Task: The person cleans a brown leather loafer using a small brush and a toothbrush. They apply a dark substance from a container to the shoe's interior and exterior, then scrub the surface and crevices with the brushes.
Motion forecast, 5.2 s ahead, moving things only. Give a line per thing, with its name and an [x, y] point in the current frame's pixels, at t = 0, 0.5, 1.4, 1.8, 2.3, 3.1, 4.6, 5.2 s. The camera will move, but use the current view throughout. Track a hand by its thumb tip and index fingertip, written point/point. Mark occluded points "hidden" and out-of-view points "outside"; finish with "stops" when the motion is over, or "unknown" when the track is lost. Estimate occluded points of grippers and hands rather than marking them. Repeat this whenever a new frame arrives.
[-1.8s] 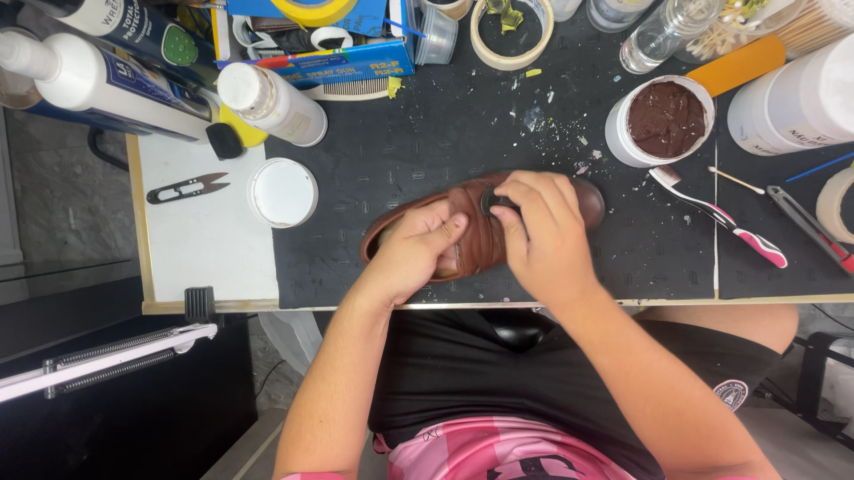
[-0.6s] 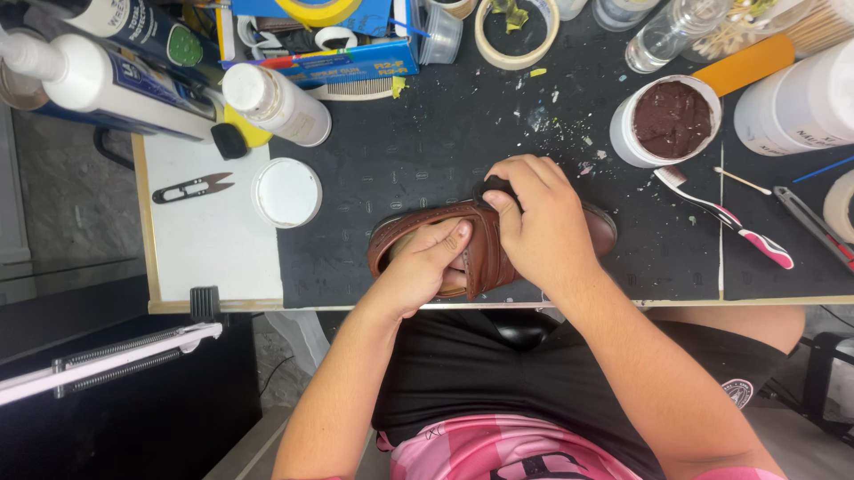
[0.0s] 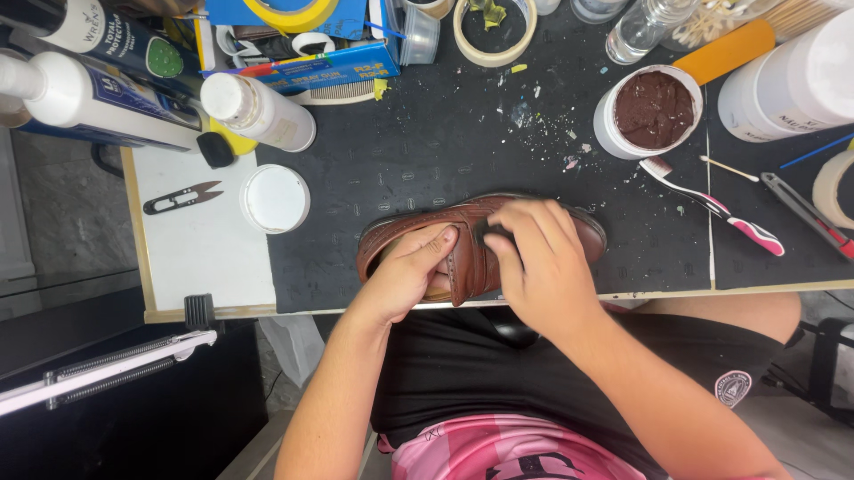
brown leather loafer: [478, 249] [474, 239] [478, 221] [472, 225] [505, 226] [500, 227] [490, 230] [483, 214]
small black applicator brush: [496, 233] [489, 254] [535, 209] [663, 138] [663, 107] [517, 249] [516, 256] [474, 254]
left hand: [451, 227]/[475, 241] [444, 211]/[466, 226] [458, 233]/[443, 216] [398, 220]/[389, 193] [500, 325]/[467, 269] [487, 301]/[454, 260] [412, 191]/[462, 202] [389, 203]/[481, 201]
right hand: [497, 240]/[499, 225] [498, 269]/[495, 247] [538, 218]/[538, 192] [658, 155]/[674, 130] [656, 126]/[665, 100] [528, 262]/[513, 234] [529, 264]/[526, 247] [492, 261]/[484, 243]

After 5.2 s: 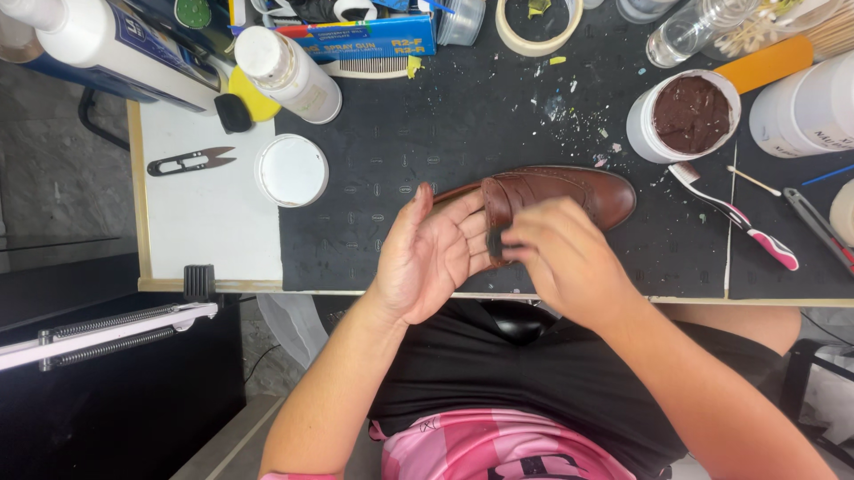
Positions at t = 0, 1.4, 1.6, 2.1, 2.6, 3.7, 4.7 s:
brown leather loafer: [511, 204] [514, 231] [512, 230] [524, 220] [517, 216] [520, 211] [484, 189]
small black applicator brush: [499, 244] [520, 178] [505, 184] [509, 268] [517, 266] [526, 259] [801, 203]
left hand: [418, 184]/[507, 192] [421, 184]/[508, 197] [415, 187]/[509, 196] [397, 196]/[511, 195] [400, 198]/[506, 187] [396, 209]/[501, 187] [418, 263]/[385, 205]
right hand: [515, 253]/[512, 234] [515, 187]/[512, 172] [507, 187]/[504, 172] [517, 284]/[511, 272] [508, 279]/[521, 265] [514, 270]/[520, 251] [793, 222]/[828, 210]

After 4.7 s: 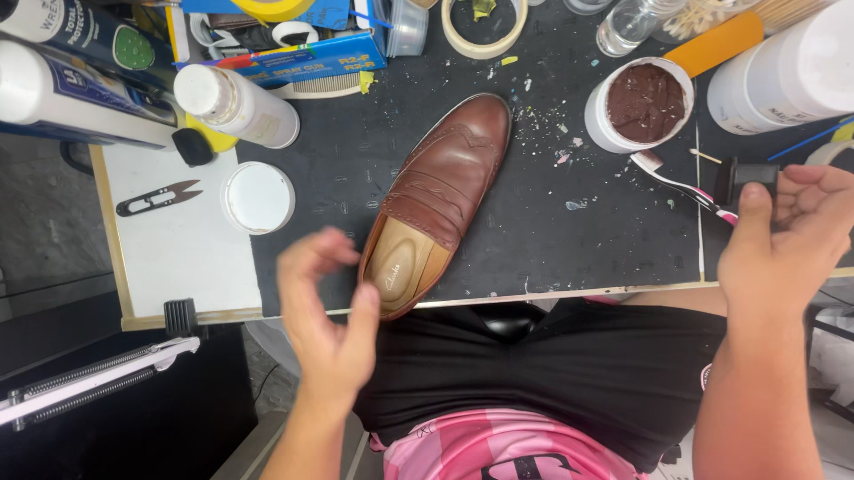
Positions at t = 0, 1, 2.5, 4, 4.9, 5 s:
brown leather loafer: [435, 203] [461, 213] [453, 218] [457, 211] stops
small black applicator brush: [747, 181] [702, 166] stops
pink and white toothbrush: [701, 197] [695, 204] [690, 163] [539, 207] [514, 184] [540, 180]
left hand: [375, 287]/[338, 231] [490, 279]/[454, 222] [471, 252]/[449, 201] [416, 252]/[429, 183] [418, 250]/[430, 175] [414, 249]/[426, 175]
right hand: [752, 197]/[785, 181] [700, 222]/[706, 211] [698, 172]/[700, 150] [549, 223]/[538, 206] [531, 199]/[516, 184] [556, 193]/[539, 175]

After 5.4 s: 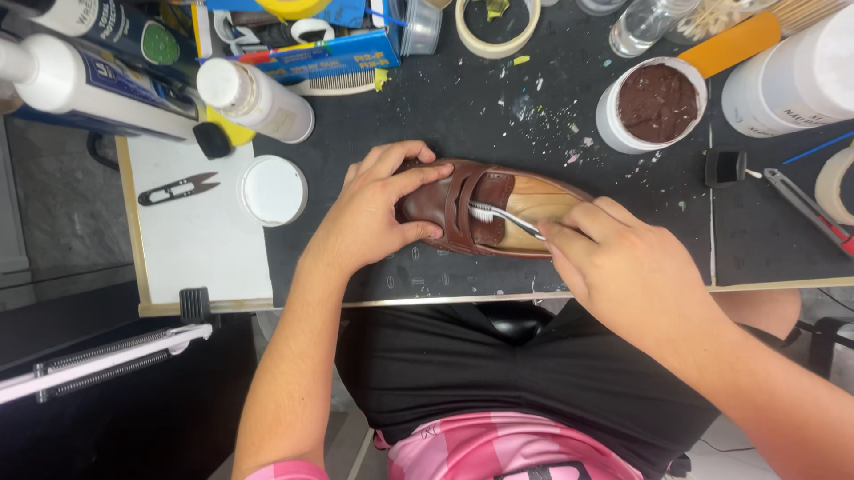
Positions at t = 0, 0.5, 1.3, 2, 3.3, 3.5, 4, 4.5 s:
pink and white toothbrush: [540, 235] [537, 234] [544, 245] [687, 150] [539, 246] [538, 242] [525, 229] [530, 249]
left hand: [437, 244]/[451, 173] [435, 247]/[451, 176] [433, 247]/[449, 176] [421, 254]/[430, 177] [431, 242]/[456, 175] stops
right hand: [555, 252]/[545, 228] [550, 257]/[546, 243] [551, 257]/[551, 243] [700, 166]/[708, 158] [552, 265]/[549, 248] [555, 259]/[545, 243] [544, 257]/[530, 225] [537, 269]/[536, 248]

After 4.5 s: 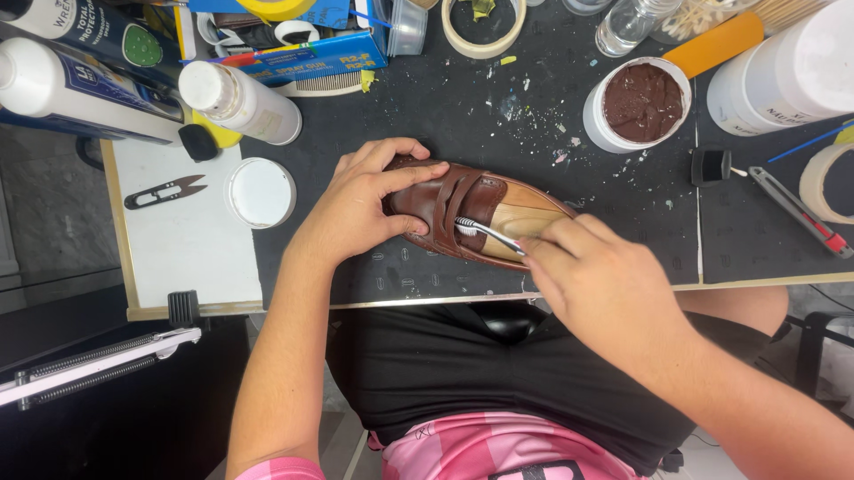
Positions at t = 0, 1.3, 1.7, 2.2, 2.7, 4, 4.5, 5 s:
brown leather loafer: [470, 213] [468, 215] [466, 214] [472, 215] [472, 215] [471, 228] [468, 239] [456, 225]
pink and white toothbrush: [523, 249] [535, 245] [498, 222] [537, 230] [524, 243] [578, 217] [572, 283] [638, 269]
left hand: [423, 242]/[448, 173] [423, 244]/[445, 174] [421, 246]/[445, 174] [425, 247]/[448, 173] [424, 249]/[449, 175] [413, 284]/[413, 207] [494, 219]/[492, 204] [444, 172]/[436, 149]
right hand: [530, 270]/[529, 248] [542, 257]/[547, 245] [508, 237]/[504, 221] [550, 242]/[554, 233] [530, 257]/[537, 249] [598, 239]/[575, 239] [512, 311]/[539, 294] [627, 298]/[624, 274]

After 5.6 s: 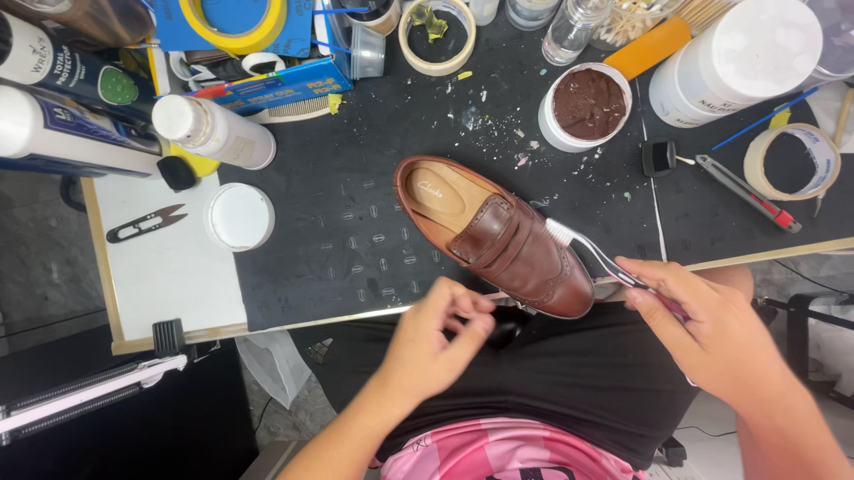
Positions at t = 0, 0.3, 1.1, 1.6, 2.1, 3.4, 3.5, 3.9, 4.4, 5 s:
brown leather loafer: [494, 237] [492, 236] [501, 229] [498, 229] [503, 231] [508, 230] [503, 230] [462, 225] [464, 218] [453, 225]
pink and white toothbrush: [624, 276] [590, 291] [568, 254] [557, 269] [598, 277] [653, 268] [626, 270] [603, 239] [539, 254] [588, 233]
left hand: [483, 317]/[460, 305] [459, 270]/[430, 214] [469, 270]/[451, 191] [480, 299]/[447, 194] [478, 282]/[446, 185] [520, 184]/[473, 148] [509, 175]/[485, 149] [409, 237]/[408, 176] [416, 236]/[405, 172] [413, 301]/[329, 223]
right hand: [640, 301]/[628, 267] [608, 324]/[605, 295] [592, 280]/[577, 258] [573, 278]/[556, 260] [600, 288]/[590, 265] [593, 306]/[626, 262] [571, 311]/[607, 258] [571, 268]/[607, 213] [546, 282]/[540, 251] [592, 250]/[596, 221]

